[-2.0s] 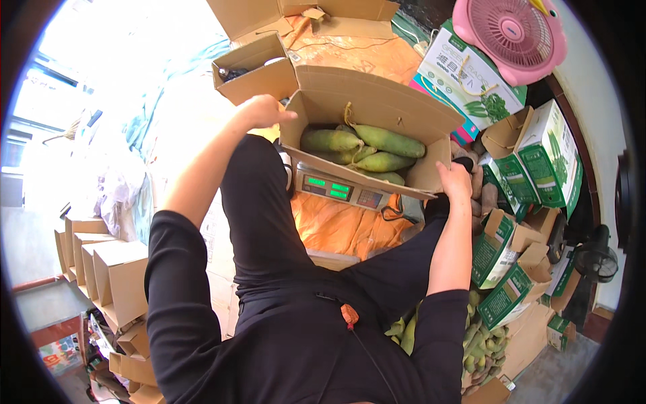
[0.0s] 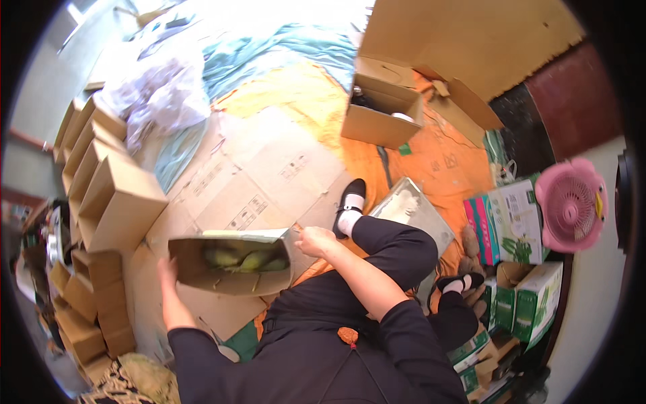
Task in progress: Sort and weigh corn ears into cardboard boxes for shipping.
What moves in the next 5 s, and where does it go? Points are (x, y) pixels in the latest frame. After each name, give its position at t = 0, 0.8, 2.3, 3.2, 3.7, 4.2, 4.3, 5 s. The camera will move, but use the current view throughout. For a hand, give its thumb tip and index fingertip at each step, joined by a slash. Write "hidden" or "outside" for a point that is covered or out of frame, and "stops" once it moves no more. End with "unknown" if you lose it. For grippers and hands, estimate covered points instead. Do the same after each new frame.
green and white cardboard box: (230, 263) (252, 252) hidden hidden hidden hidden hidden hidden
green and white cardboard box: (456, 384) (456, 384) (456, 384) (464, 383) (457, 396) (522, 360) (530, 348) (474, 240)
left hand: (174, 258)/(170, 260) (236, 183)/(239, 172) (329, 222)/(330, 210) (376, 191)/(372, 176) (424, 183)/(427, 178) (462, 234)/(471, 232) (469, 252)/(481, 245) (444, 230)/(443, 213)
right hand: (296, 244)/(303, 243) (454, 232)/(452, 232) (437, 372)/(439, 371) (450, 390)/(449, 388) outside outside (538, 398)/(539, 392) (414, 253)/(426, 241)

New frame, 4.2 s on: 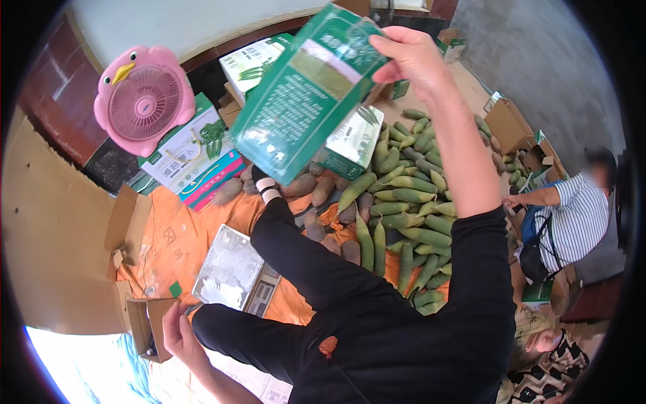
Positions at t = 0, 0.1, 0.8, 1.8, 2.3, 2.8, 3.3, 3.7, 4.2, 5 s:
green and white cardboard box: (308, 93) (280, 99) (194, 249) (203, 258) (205, 266) (202, 266) (203, 264) (203, 264) (202, 273) (204, 266)
long green vegetable: (380, 248) (380, 248) (380, 248) (380, 248) (380, 248) (366, 249) (353, 243) (315, 185) (178, 266) (235, 252)
left hand: (179, 317)/(174, 306) (186, 311)/(177, 295) (191, 313)/(186, 302) (236, 279)/(211, 262) (224, 301)/(222, 298) stops
right hand: (372, 36)/(366, 40) (340, 42)/(331, 46) (224, 325)/(211, 316) (363, 207)/(361, 205) (381, 250)/(382, 247) (364, 244)/(372, 230) (355, 250)/(357, 234) (318, 195)/(314, 168) (199, 265)/(181, 253) (331, 210)/(330, 205)

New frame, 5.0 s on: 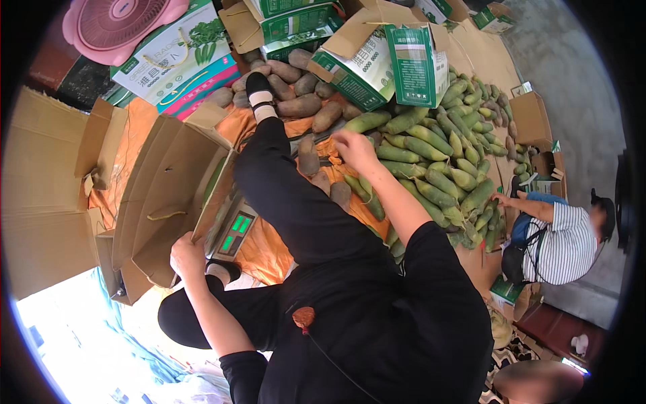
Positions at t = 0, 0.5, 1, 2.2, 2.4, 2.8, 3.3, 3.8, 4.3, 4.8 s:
green and white cardboard box: (174, 200) (176, 197) (174, 202) (169, 214) (173, 189) (175, 203) stops
long green vegetable: (363, 186) (363, 186) (366, 164) (162, 193) (176, 217) hidden hidden hidden (203, 219) (203, 219)
long green vegetable: hidden hidden hidden hidden hidden (437, 196) (437, 196) (437, 196) (390, 169) (318, 123)
right hand: (337, 144)/(336, 138) (378, 195)/(378, 197) (366, 196)/(366, 198) (161, 179)/(163, 178) (164, 215)/(174, 211) (233, 144)/(231, 138) (405, 178)/(406, 175) (408, 186)/(409, 185) (388, 156)/(390, 163) (364, 77)/(347, 86)

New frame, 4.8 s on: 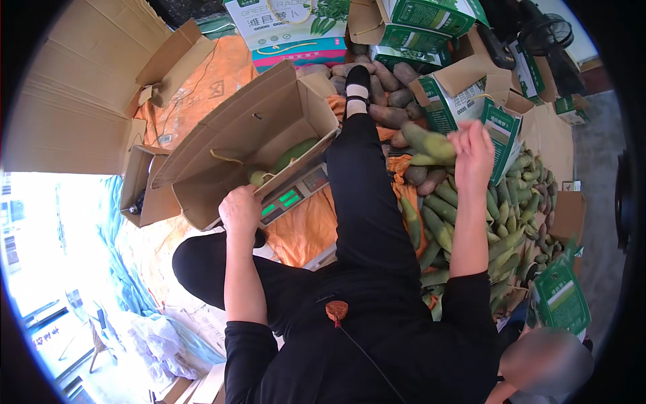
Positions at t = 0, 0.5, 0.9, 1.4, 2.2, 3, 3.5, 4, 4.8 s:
green and white cardboard box: (245, 146) (237, 151) (239, 149) (241, 150) (249, 145) (247, 149) (254, 150) (257, 152) (252, 151)
long green vegetable: (428, 142) hidden hidden hidden (294, 139) stops
long green vegetable: (411, 222) (411, 222) (411, 222) (411, 222) hidden (420, 216) (383, 100) (238, 162) (261, 152)
left hand: (260, 196)/(255, 195) (255, 197)/(249, 195) (254, 195)/(249, 192) (252, 197)/(247, 191) (255, 201)/(255, 193) (260, 199)/(260, 195) (264, 202)/(265, 200) stops
right hand: (478, 124)/(461, 124) (269, 78)/(260, 93) (313, 124)/(314, 108) (421, 206)/(422, 205) (402, 201)/(405, 193) (430, 200)/(427, 202) (468, 98)/(452, 95) (247, 132)/(249, 131) (278, 168)/(286, 161)

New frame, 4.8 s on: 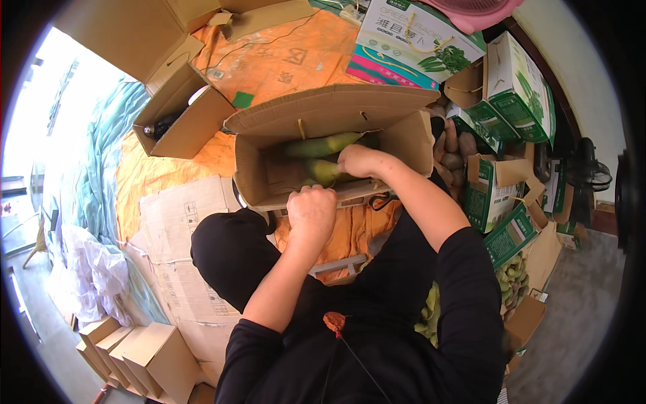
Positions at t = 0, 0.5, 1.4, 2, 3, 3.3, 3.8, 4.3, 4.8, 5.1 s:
green and white cardboard box: (331, 146) (333, 148) (332, 139) (330, 141) (330, 136) (334, 136) (327, 139) (328, 140) (320, 137) (315, 138)
long green vegetable: hidden hidden (459, 311) (459, 311) (485, 251) (539, 229) (362, 184) stops
left hand: (320, 204)/(321, 203) (319, 201)/(321, 201) (312, 195)/(306, 188) (312, 194)/(305, 187) (313, 197)/(310, 187) (316, 194)/(310, 188) (312, 191)/(306, 184) (317, 191)/(311, 182) (313, 190)/(308, 179) (310, 188)/(308, 174)
right hand: (340, 174)/(346, 171) (335, 160)/(342, 170) (435, 238)/(435, 235) (450, 289)/(461, 283) (518, 253)/(511, 248) (572, 208)/(564, 198) (448, 142)/(449, 131) (410, 257)/(407, 258) (404, 283)/(402, 283) (424, 302)/(427, 299)

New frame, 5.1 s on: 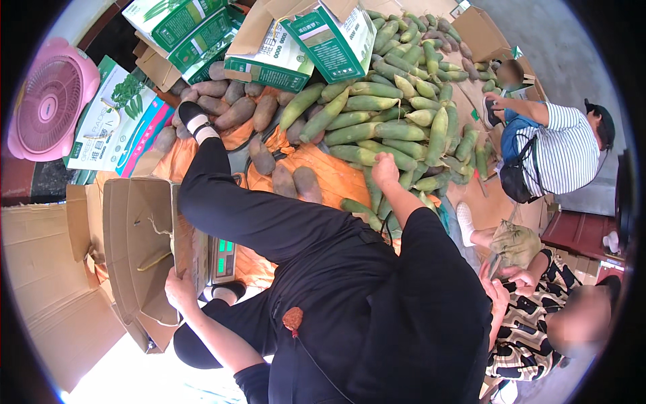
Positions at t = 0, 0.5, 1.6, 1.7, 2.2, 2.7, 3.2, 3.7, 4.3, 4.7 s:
long green vegetable: (353, 155) (356, 155) (348, 157) (349, 158) (351, 153) (319, 134) (117, 178) (164, 266) (164, 251) (164, 251)
left hand: (186, 271)/(178, 266) (239, 289)/(229, 272) (282, 308)/(283, 303) (281, 304)/(282, 299) (287, 310)/(286, 306) (274, 305)/(271, 302) (229, 308)/(218, 299) (200, 281)/(172, 269) (199, 281)/(171, 269) (255, 314)/(249, 295)
right hand: (376, 164)/(376, 159) (378, 165)/(387, 154) (366, 163)/(369, 162) (365, 163)/(369, 162) (368, 143)/(369, 142) (339, 110)/(340, 110) (111, 126)/(120, 113) (143, 238)/(137, 236) (358, 129)/(354, 123) (382, 137)/(376, 130)

